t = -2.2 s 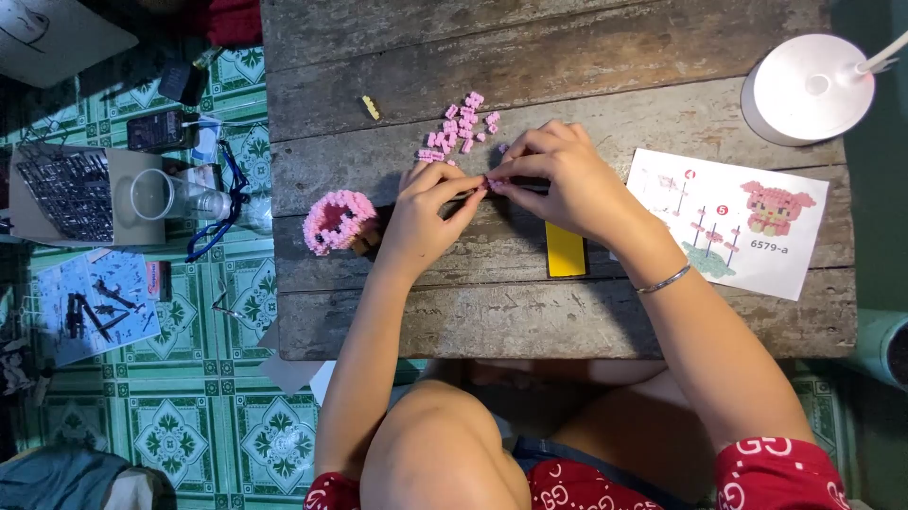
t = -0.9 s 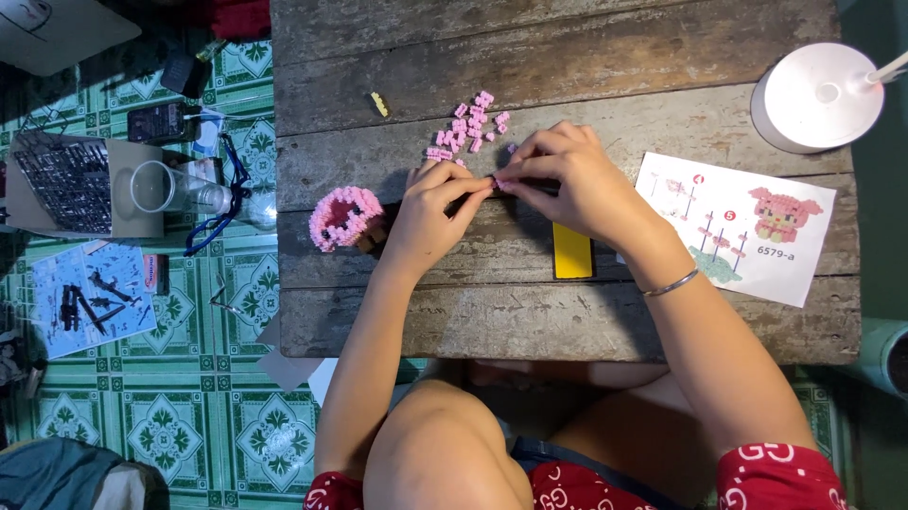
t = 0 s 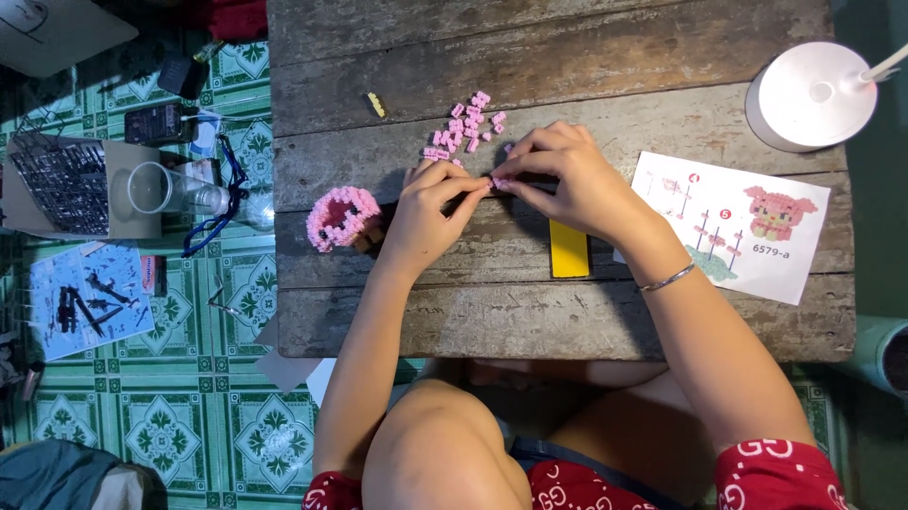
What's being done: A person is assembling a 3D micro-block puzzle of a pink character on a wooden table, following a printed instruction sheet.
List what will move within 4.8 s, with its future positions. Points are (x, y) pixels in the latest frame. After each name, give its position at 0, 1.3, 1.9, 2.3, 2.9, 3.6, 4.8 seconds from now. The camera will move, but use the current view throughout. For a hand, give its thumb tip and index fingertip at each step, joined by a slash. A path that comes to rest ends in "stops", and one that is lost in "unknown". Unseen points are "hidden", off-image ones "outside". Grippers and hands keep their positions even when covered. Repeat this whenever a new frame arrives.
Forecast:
pink micro-block strip assembly: (497, 183) hidden (501, 183) (500, 205) (494, 225) (494, 225) (490, 218)
small pink brick: hidden hidden hidden hidden (469, 199) (479, 200) (511, 182)
left hand: (480, 186)/(488, 183) (477, 193)/(480, 185) (467, 209)/(463, 185) (453, 202)/(458, 194) (472, 210)/(468, 185) (473, 217)/(475, 184) (498, 239)/(485, 196)
right hand: (508, 187)/(503, 176) (501, 195)/(510, 182) (509, 193)/(512, 177) (499, 218)/(498, 198) (500, 201)/(490, 181) (484, 212)/(474, 191) (513, 198)/(508, 179)

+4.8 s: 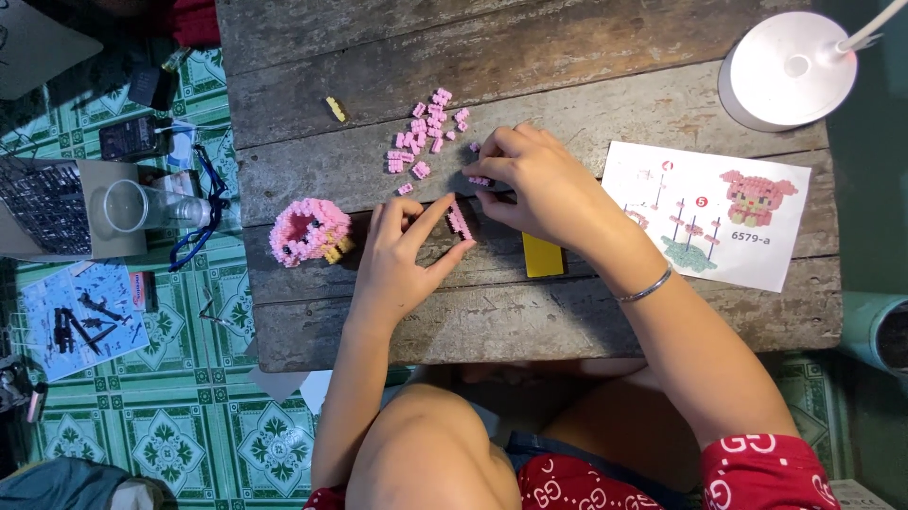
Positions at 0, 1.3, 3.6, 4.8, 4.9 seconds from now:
pink micro-block strip assembly: (458, 221) (457, 224) (469, 241) stops
small pink brick: (480, 181) (472, 183) (474, 182) (469, 212) (468, 220)
right hand: (482, 198)/(477, 179) (479, 198)/(470, 171) (479, 196)/(473, 176) (477, 223)/(469, 206) (480, 229)/(472, 212)

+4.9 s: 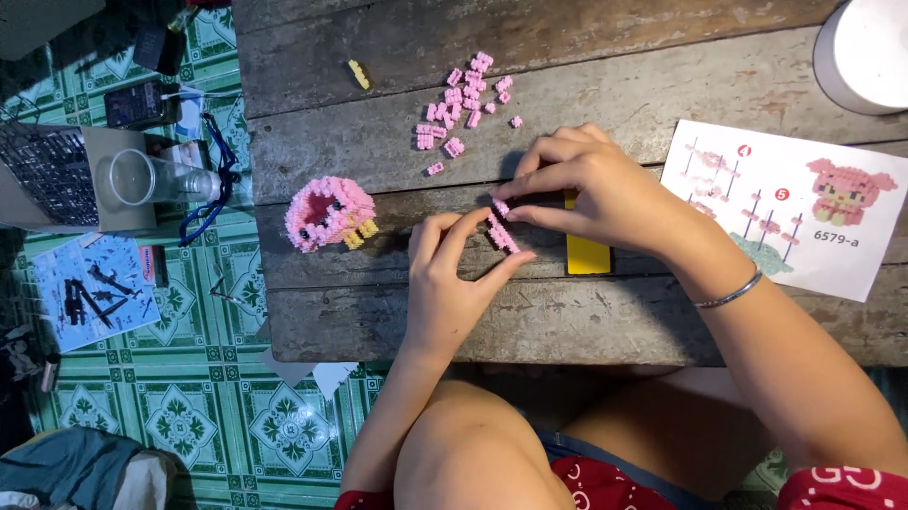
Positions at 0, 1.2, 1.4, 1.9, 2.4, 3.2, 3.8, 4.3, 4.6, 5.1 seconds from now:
pink micro-block strip assembly: (501, 234) (499, 235) (502, 235) (495, 237) (488, 237) (489, 236) (487, 239) (483, 227) (477, 225) (472, 230)
left hand: (528, 253)/(485, 216) (522, 256)/(486, 215) (521, 255)/(486, 216) (522, 257)/(483, 218) (503, 260)/(481, 213) (507, 264)/(482, 217) (492, 257)/(493, 217) (479, 234)/(482, 217) stops
right hand: (514, 218)/(506, 198) (504, 224)/(503, 205) (502, 225)/(503, 206) (500, 226)/(501, 219) (492, 223)/(496, 203) (536, 137)/(537, 133) (491, 133)/(490, 126) (508, 184)/(501, 179) (512, 211)/(505, 204) (513, 218)/(507, 214)

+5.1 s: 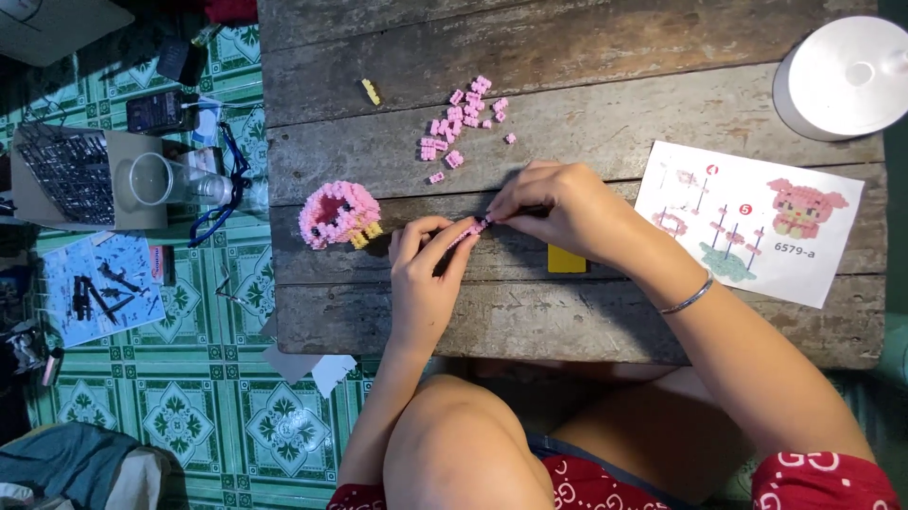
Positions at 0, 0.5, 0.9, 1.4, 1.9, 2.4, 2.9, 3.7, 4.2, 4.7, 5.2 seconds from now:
pink micro-block strip assembly: (465, 234) (464, 234) (462, 238) (459, 244) (458, 244) (457, 240) (458, 239) (457, 241) (484, 248) (493, 256) (488, 247)
left hand: (471, 236)/(470, 222) (471, 236)/(470, 220) (467, 237)/(469, 220) (474, 238)/(472, 223) (476, 240)/(471, 227) (470, 239)/(467, 225) (471, 238)/(469, 224) (471, 238)/(468, 224) (488, 250)/(484, 233) (485, 268)/(500, 242) (492, 254)/(483, 242)
right hand: (503, 222)/(497, 218) (502, 228)/(495, 224) (502, 228)/(499, 224) (482, 188)/(477, 178) (487, 176)/(487, 171) (514, 208)/(506, 197) (509, 215)/(498, 210) (508, 220)/(503, 217) (501, 216)/(492, 207) (500, 203)/(477, 191) (497, 202)/(485, 195)

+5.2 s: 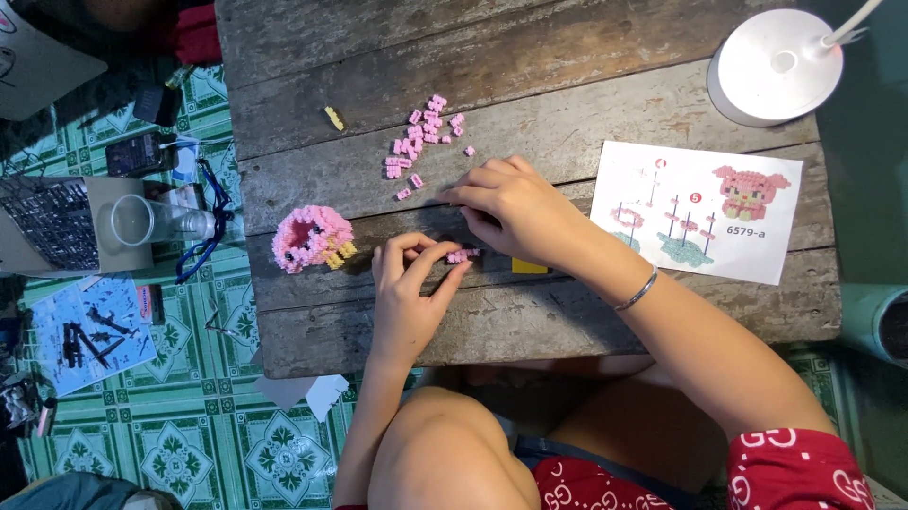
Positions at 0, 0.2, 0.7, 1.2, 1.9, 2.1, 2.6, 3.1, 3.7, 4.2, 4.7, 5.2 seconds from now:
small pink brick: hidden hidden hidden hidden (512, 122) (509, 132) (503, 133) stops
narrow pink brick: hidden hidden hidden hidden hidden hidden hidden (488, 157) (480, 164) (476, 171) hidden hidden
left hand: (466, 263)/(456, 252) (462, 260)/(452, 249) (462, 258)/(452, 245) (459, 260)/(449, 247) (457, 259)/(449, 237) (474, 191)/(468, 176) (482, 167)/(482, 158) (472, 174)/(472, 166) (472, 172)/(469, 173) stops
right hand: (466, 212)/(454, 207) (468, 214)/(456, 208) (465, 187)/(457, 177) (405, 178)/(407, 167) (517, 128)/(523, 123) (514, 135)/(510, 123) (501, 162)/(505, 155) (490, 161)/(491, 164) (493, 169)/(492, 164) (492, 177)/(490, 172) stops

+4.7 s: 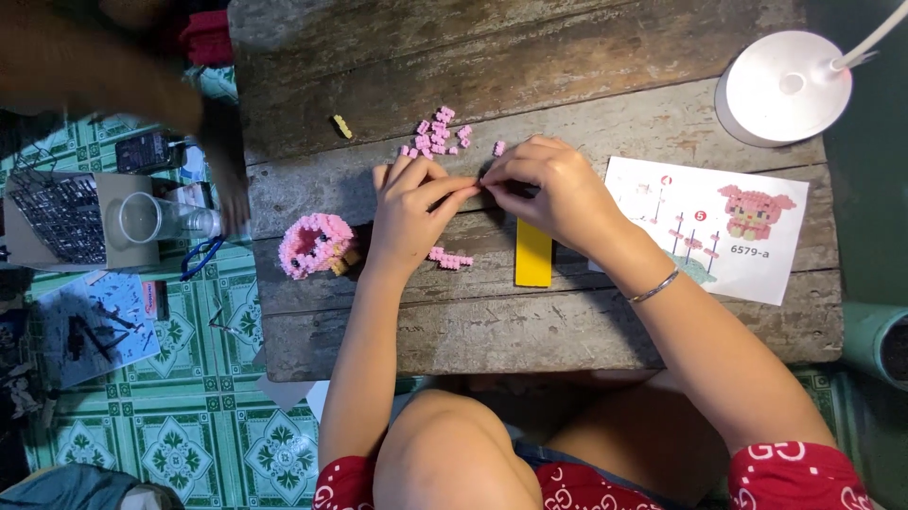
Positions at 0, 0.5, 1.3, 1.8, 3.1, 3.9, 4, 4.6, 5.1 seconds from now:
narrow pink brick: hidden hidden hidden hidden (487, 183) (478, 211) (477, 215) (471, 236) (464, 254)
left hand: (473, 186)/(472, 185) (474, 187)/(472, 185) (472, 185)/(471, 183) (471, 186)/(471, 183) (471, 188)/(471, 186) (467, 272)/(453, 245) (463, 270)/(451, 243) (460, 266)/(445, 240) (460, 263)/(444, 240)
right hand: (491, 188)/(491, 183) (494, 189)/(490, 183) (493, 191)/(489, 184) (495, 191)/(490, 183) (494, 193)/(493, 185) (488, 216)/(484, 204) (484, 221)/(480, 207) (479, 250)/(476, 227) (474, 263)/(467, 244)

